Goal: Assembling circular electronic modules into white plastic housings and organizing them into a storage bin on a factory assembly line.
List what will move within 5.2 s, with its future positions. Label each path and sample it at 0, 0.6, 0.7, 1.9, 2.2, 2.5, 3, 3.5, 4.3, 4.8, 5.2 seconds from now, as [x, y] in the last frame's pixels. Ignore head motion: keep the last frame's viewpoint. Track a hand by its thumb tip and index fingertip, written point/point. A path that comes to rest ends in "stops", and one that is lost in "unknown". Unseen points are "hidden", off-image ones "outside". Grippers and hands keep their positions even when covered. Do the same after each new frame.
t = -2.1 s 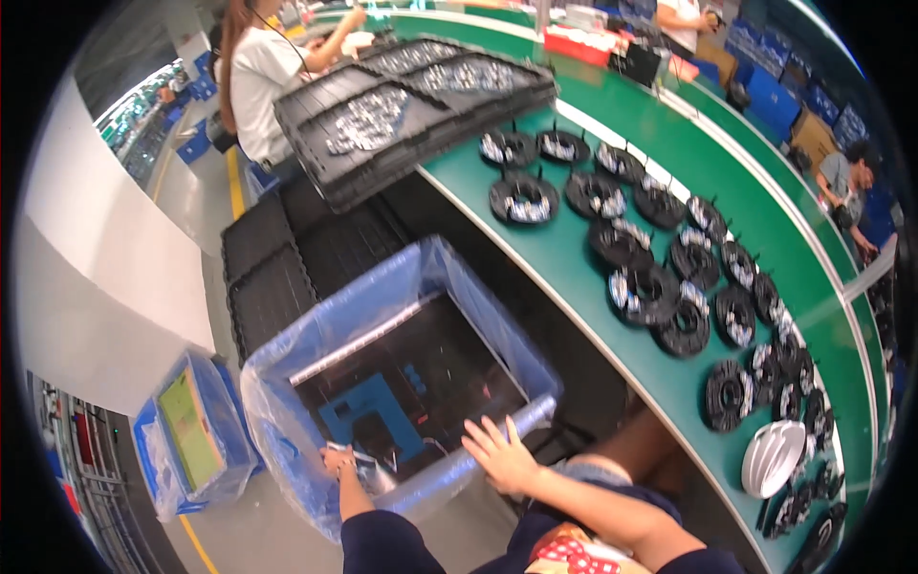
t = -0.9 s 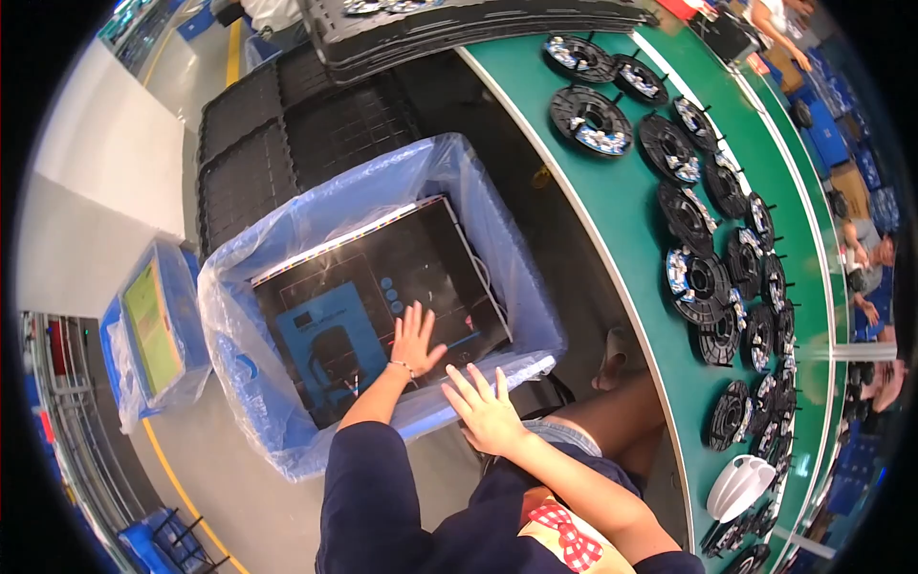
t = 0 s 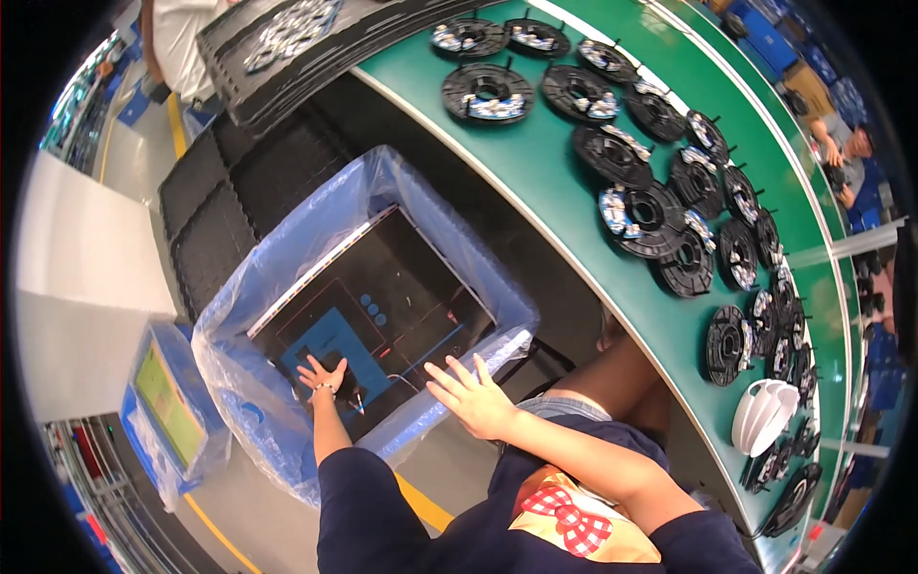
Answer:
white plastic ring housing: [772, 418] [772, 418] [772, 418] [772, 418] [772, 418] [772, 418] [772, 418] [772, 418] [789, 473] [780, 455] [796, 392]
black disc module with blue circuit board: [724, 344] [724, 344] [724, 344] [724, 344] [724, 344] [724, 344] [724, 344] [724, 344] [714, 345] [715, 348] [750, 383]
left hand: [344, 360]/[307, 357] [426, 378]/[407, 333] [429, 374]/[411, 328] [789, 194]/[795, 95] [799, 261]/[823, 197] [753, 355]/[773, 335] [763, 386]/[783, 364] [781, 335]/[800, 313] [708, 334]/[729, 296] [708, 343]/[711, 296] [746, 377]/[746, 352]
right hand: [464, 415]/[431, 382] [462, 413]/[434, 380] [462, 412]/[434, 380] [735, 514]/[764, 469] [757, 513]/[769, 510] [746, 497]/[753, 502] [748, 493]/[754, 496] [730, 463]/[784, 403] [747, 532]/[804, 446] [731, 533]/[793, 422] [756, 447]/[812, 369]

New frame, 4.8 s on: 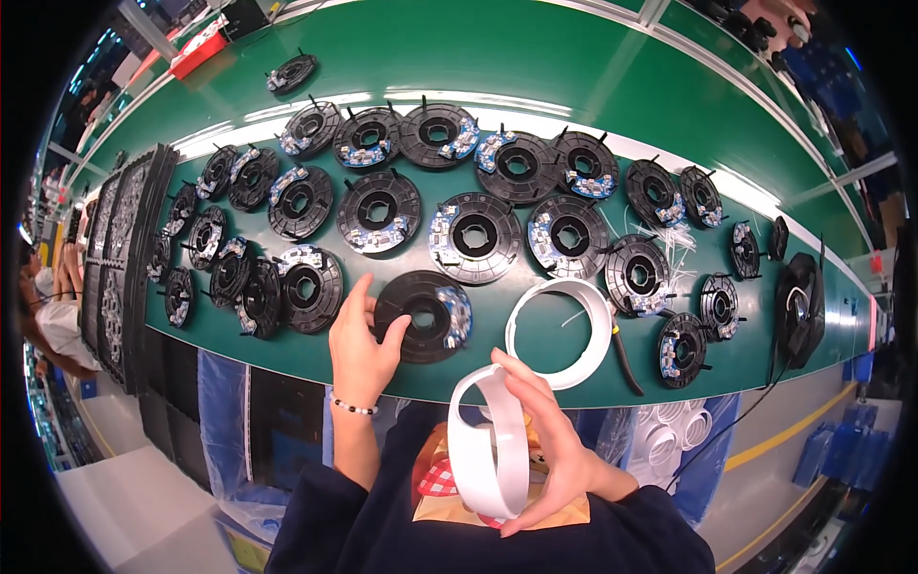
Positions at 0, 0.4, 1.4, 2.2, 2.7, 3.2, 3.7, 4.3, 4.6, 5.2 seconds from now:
white plastic ring housing: [488, 442] [430, 367] [437, 354] [429, 353] [423, 333] [432, 404] [460, 359] [474, 346] [478, 338] [475, 354]
black disc module with blue circuit board: [422, 317] [421, 358] [431, 350] [428, 346] [424, 326] [428, 398] [453, 354] [475, 337] [479, 330] [473, 351]
left hand: [404, 323]/[371, 284] [380, 373]/[389, 335] [364, 335]/[418, 305] [367, 381]/[426, 284] [368, 367]/[398, 271] [387, 470]/[358, 342] [382, 388]/[405, 315] [402, 346]/[424, 302] [405, 325]/[430, 299] [364, 331]/[459, 295]
right hand: [501, 530]/[511, 376] [422, 449]/[472, 298] [430, 433]/[468, 282] [419, 421]/[474, 282] [396, 403]/[493, 283] [472, 363]/[457, 325] [486, 315]/[495, 292] [547, 305]/[515, 271] [545, 293]/[517, 266] [520, 300]/[531, 251]

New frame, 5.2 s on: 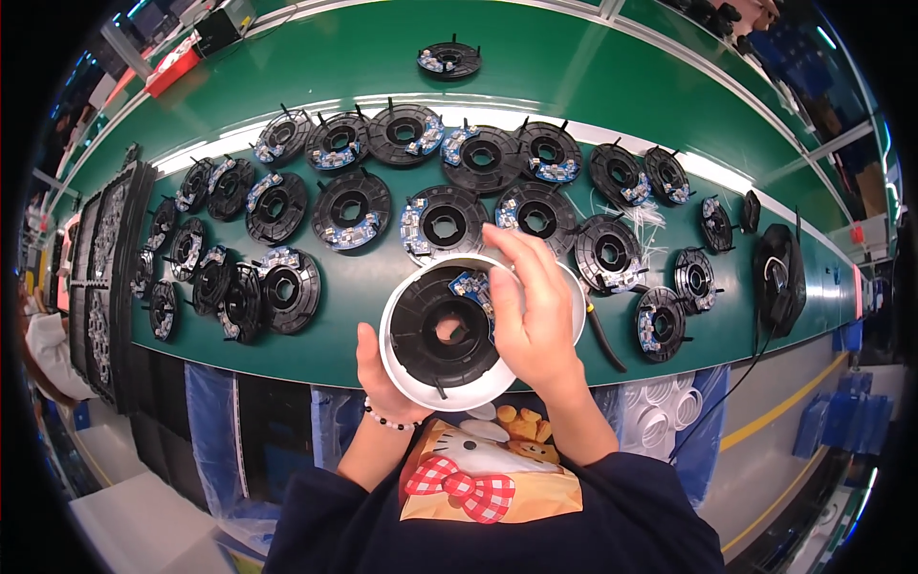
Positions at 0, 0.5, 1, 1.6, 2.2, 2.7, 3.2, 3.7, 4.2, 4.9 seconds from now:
white plastic ring housing: [450, 333] [441, 327] [425, 305] [424, 300] [446, 356] [438, 365] [401, 323] [372, 310] stops
black disc module with blue circuit board: [448, 329] [439, 323] [427, 301] [430, 309] [443, 338] [436, 341] [400, 324] [375, 309] stops
black disc module with blue circuit board: [449, 60] [449, 60] [449, 60] [449, 60] [449, 60] [449, 60] [449, 60] [589, 81] [388, 225] [377, 364]
left hand: [342, 318]/[431, 277] [335, 325]/[426, 276] [346, 317]/[411, 248] [346, 284]/[408, 257] [415, 452]/[378, 338] [421, 425]/[368, 337] [376, 367]/[380, 360] [384, 388]/[353, 348] [274, 321]/[327, 246] [300, 341]/[388, 279]
right hand: [488, 275]/[495, 228] [439, 396]/[443, 256] [420, 374]/[436, 266] [472, 356]/[462, 335] [488, 372]/[504, 319] [481, 378]/[497, 321] [498, 340]/[473, 260] [578, 104]/[588, 92] [455, 304]/[449, 252] [540, 370]/[507, 274]

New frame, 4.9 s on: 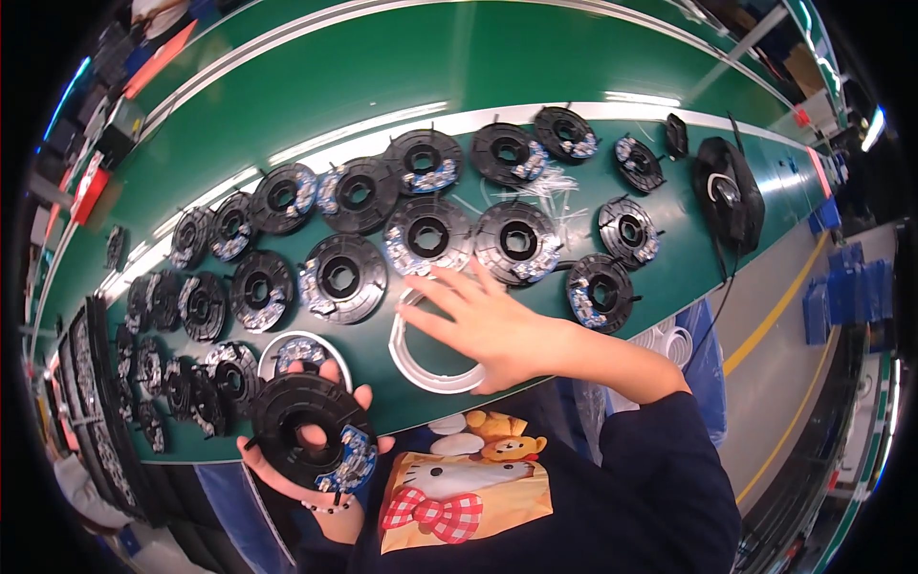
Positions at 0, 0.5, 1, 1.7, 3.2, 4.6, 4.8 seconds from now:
white plastic ring housing: [443, 340] [375, 380] [358, 392] [359, 393] [375, 451] [405, 350] [405, 350]
white plastic ring housing: hidden [456, 323] [456, 323] [456, 323] [456, 323] [598, 321] [590, 315]
black disc module with blue circuit board: [313, 433] [349, 379] [363, 386] [357, 383] [387, 447] [422, 347] [422, 347]
left hand: [238, 438]/[290, 358] [314, 437]/[294, 323] [282, 382]/[329, 343] [274, 385]/[334, 328] [331, 441]/[356, 391] [341, 465]/[330, 399] [225, 284]/[232, 252]
right hand: [480, 384]/[407, 307] [400, 479]/[415, 285] [396, 473]/[370, 321] [406, 455]/[364, 335] [438, 451]/[417, 449] [573, 399]/[591, 373] [575, 388]/[592, 363]

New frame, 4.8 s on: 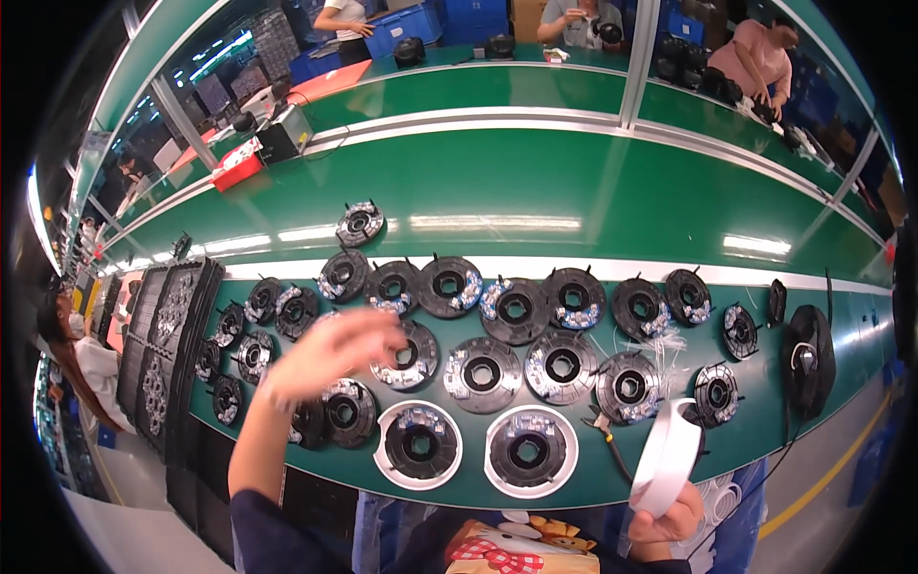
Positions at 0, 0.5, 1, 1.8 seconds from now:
white plastic ring housing: [666, 458] [747, 458] [606, 442] [480, 492]
black disc module with blue circuit board: [360, 224] [365, 221] [469, 383] [462, 528]
left hand: [377, 345]/[386, 317] [358, 220]/[337, 221] [448, 343]/[451, 337] [391, 456]/[464, 436]
right hand: [638, 511]/[655, 495] [723, 485]/[731, 482] [565, 498]/[598, 498] [483, 565]/[472, 476]

